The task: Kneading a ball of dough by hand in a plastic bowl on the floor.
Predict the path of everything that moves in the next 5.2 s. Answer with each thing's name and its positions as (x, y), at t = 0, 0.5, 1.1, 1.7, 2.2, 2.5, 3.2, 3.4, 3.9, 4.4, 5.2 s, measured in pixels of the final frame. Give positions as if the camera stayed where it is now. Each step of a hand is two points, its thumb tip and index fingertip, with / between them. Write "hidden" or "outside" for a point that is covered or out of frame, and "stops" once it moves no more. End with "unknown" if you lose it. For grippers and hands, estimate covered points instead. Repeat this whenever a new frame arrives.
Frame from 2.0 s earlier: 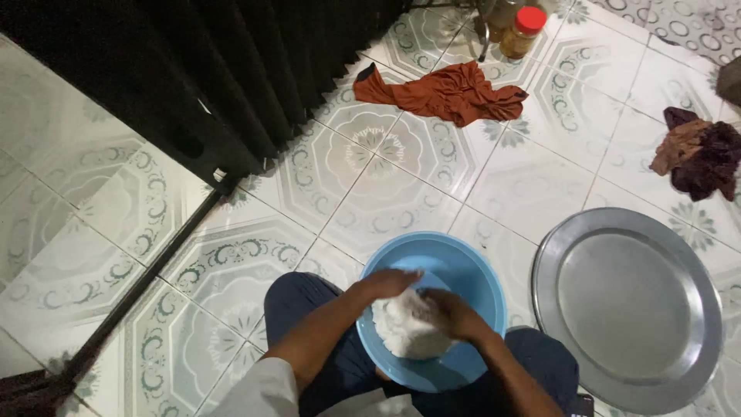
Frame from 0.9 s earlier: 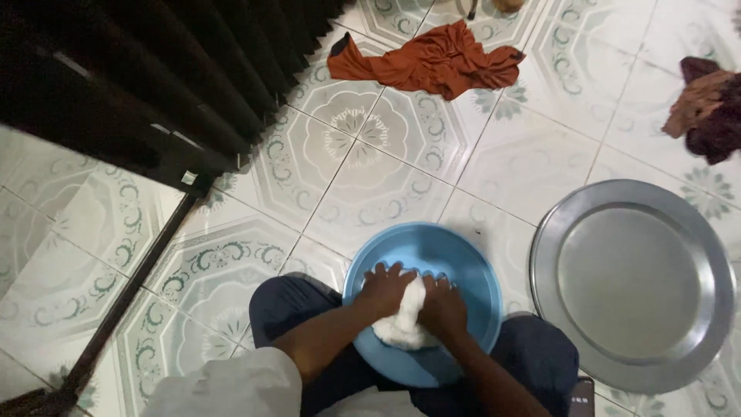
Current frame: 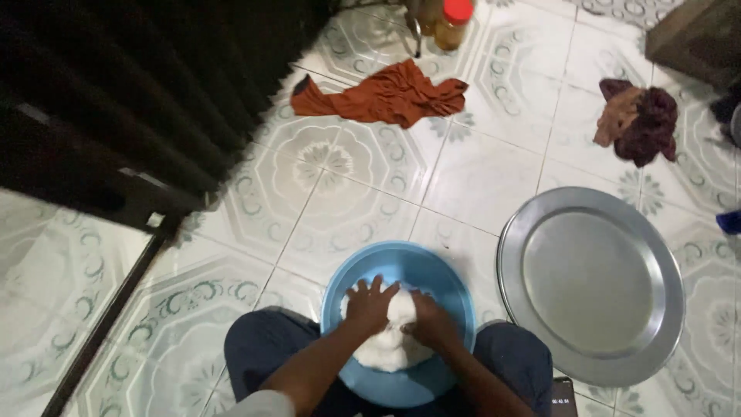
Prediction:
ball of white dough: (391, 332) (392, 317) (392, 332) (404, 354) (397, 329) (404, 334) (398, 325) (395, 334) (392, 337) (381, 348) (400, 341)
left hand: (380, 315)/(396, 285) (378, 295)/(376, 278) (379, 278)/(371, 281) (387, 384)/(399, 326) (377, 323)/(398, 288) (388, 326)/(400, 285) (378, 320)/(403, 277) (392, 297)/(414, 284) (377, 300)/(382, 290) (387, 294)/(382, 310) (381, 359)/(394, 313)
right hand: (406, 330)/(408, 295) (412, 288)/(421, 283) (390, 287)/(389, 277) (420, 369)/(405, 332) (411, 329)/(413, 293) (397, 332)/(407, 287) (407, 324)/(423, 284) (399, 336)/(419, 298) (385, 279)/(389, 276) (387, 345)/(386, 325) (404, 365)/(408, 315)

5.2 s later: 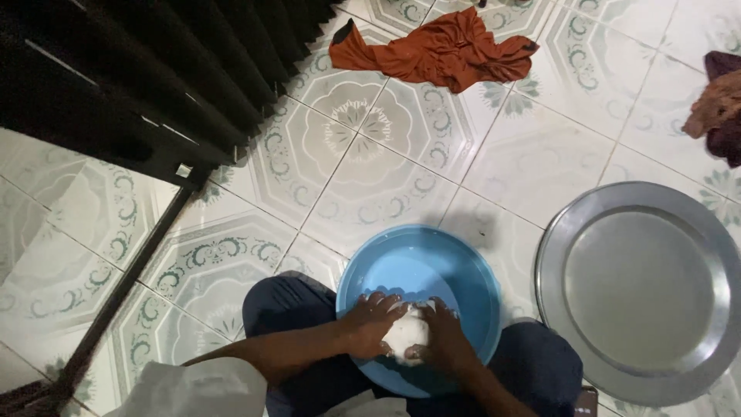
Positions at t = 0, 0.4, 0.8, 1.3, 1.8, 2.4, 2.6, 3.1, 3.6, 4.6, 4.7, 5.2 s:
ball of white dough: (406, 334) (408, 322) (408, 348) (415, 323) (401, 337) (400, 332) (399, 349) (409, 351) (396, 335) (404, 334) (399, 327) (401, 326)
left hand: (385, 349)/(402, 305) (395, 316)/(403, 280) (404, 369)/(406, 297) (408, 326)/(414, 282) (402, 295)/(411, 277) (391, 296)/(393, 287) (392, 287)/(400, 278) (399, 358)/(405, 319) (379, 348)/(402, 307) (392, 312)/(422, 284) (403, 298)/(421, 278) (395, 299)/(391, 279)
right hand: (408, 357)/(418, 307) (416, 310)/(422, 283) (412, 359)/(420, 301) (422, 323)/(423, 284) (410, 347)/(415, 322) (406, 270)/(407, 265) (403, 297)/(408, 310) (428, 372)/(418, 322) (407, 346)/(410, 311) (418, 325)/(424, 299) (413, 318)/(430, 300) (427, 277)/(433, 279)

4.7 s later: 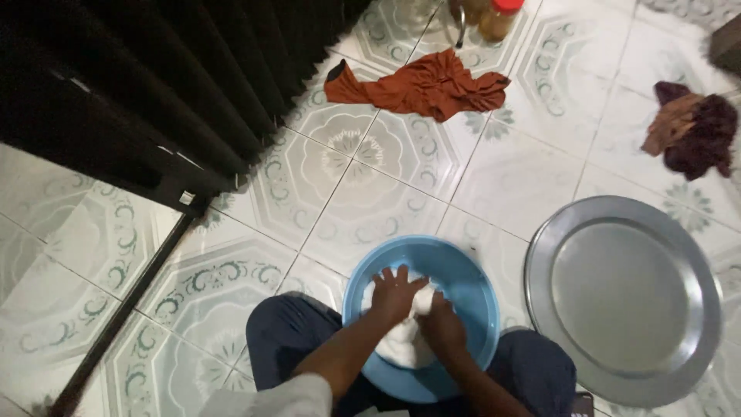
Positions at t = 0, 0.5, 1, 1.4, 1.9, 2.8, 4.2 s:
ball of white dough: (406, 327) (407, 327) (405, 337) (414, 353) (414, 349) (414, 338) (405, 328)
left hand: (408, 298)/(424, 278) (402, 298)/(396, 280) (388, 279)/(394, 276) (406, 345)/(403, 326) (396, 362)/(417, 319) (408, 350)/(413, 295) (404, 306)/(402, 283)
right hand: (419, 317)/(433, 299) (429, 280)/(435, 283) (405, 298)/(408, 304) (438, 355)/(426, 333) (423, 369)/(424, 321) (428, 339)/(428, 295) (410, 268)/(410, 277)

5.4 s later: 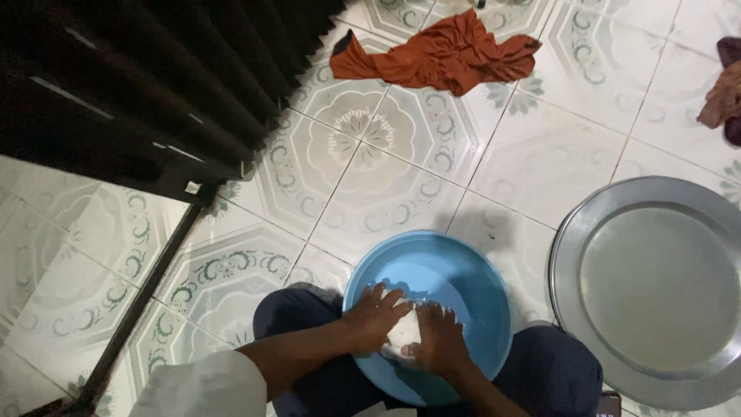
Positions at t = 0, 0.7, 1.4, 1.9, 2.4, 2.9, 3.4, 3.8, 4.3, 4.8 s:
ball of white dough: (404, 331) (404, 339) (406, 320) (409, 324) (406, 318) (407, 321) (394, 339) (407, 347) (402, 326) (407, 326)
left hand: (383, 337)/(409, 305) (404, 329)/(411, 284) (411, 293)/(424, 270) (407, 343)/(415, 280) (408, 309)/(434, 273) (401, 288)/(406, 267) (403, 288)/(402, 283) (389, 362)/(404, 318) (382, 313)/(411, 290) (415, 323)/(416, 281)
right hand: (408, 349)/(420, 310) (412, 344)/(423, 298) (417, 309)/(436, 282) (410, 338)/(425, 286) (419, 319)/(442, 293) (428, 259)/(435, 266) (406, 323)/(416, 315) (418, 371)/(416, 322) (417, 334)/(428, 295) (424, 329)/(442, 292)

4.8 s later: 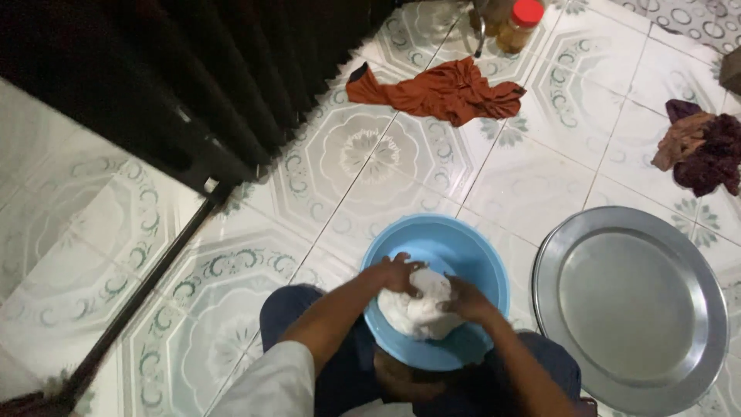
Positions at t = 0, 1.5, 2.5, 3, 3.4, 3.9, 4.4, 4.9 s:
ball of white dough: (418, 303) (422, 291) (438, 258) (434, 260) (439, 244) (441, 270) (453, 255) (446, 262)
left hand: (427, 296)/(425, 264) (419, 274)/(423, 247) (443, 243)/(445, 220) (429, 234)/(411, 235) (425, 230)/(429, 218) (443, 248)/(437, 223) (445, 239)/(447, 216) (456, 235)/(461, 225)
right hand: (434, 304)/(448, 275) (437, 278)/(447, 257) (456, 265)/(460, 247) unknown

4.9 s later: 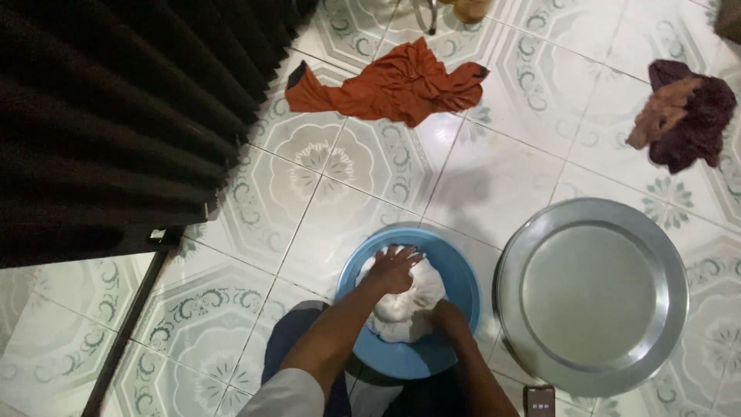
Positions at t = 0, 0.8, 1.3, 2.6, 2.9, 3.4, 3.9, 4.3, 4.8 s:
ball of white dough: (403, 297) (390, 326) (397, 320) (397, 313) (403, 305) (399, 311) (394, 316) (381, 334) (394, 328)
left hand: (411, 275)/(420, 257) (395, 296)/(396, 280) (384, 337)/(398, 298) (392, 312)/(398, 279) (398, 297)/(412, 272) (381, 298)/(377, 273) (375, 282)/(375, 278) (384, 305)/(387, 299) (388, 357)/(391, 309)
right hand: (419, 309)/(433, 300) (404, 313)/(408, 306) (407, 342)/(413, 299) (417, 319)/(422, 297) (417, 310)/(431, 292) (422, 271)/(429, 269) (387, 274)/(401, 264) (386, 361)/(392, 328) (407, 344)/(406, 312)

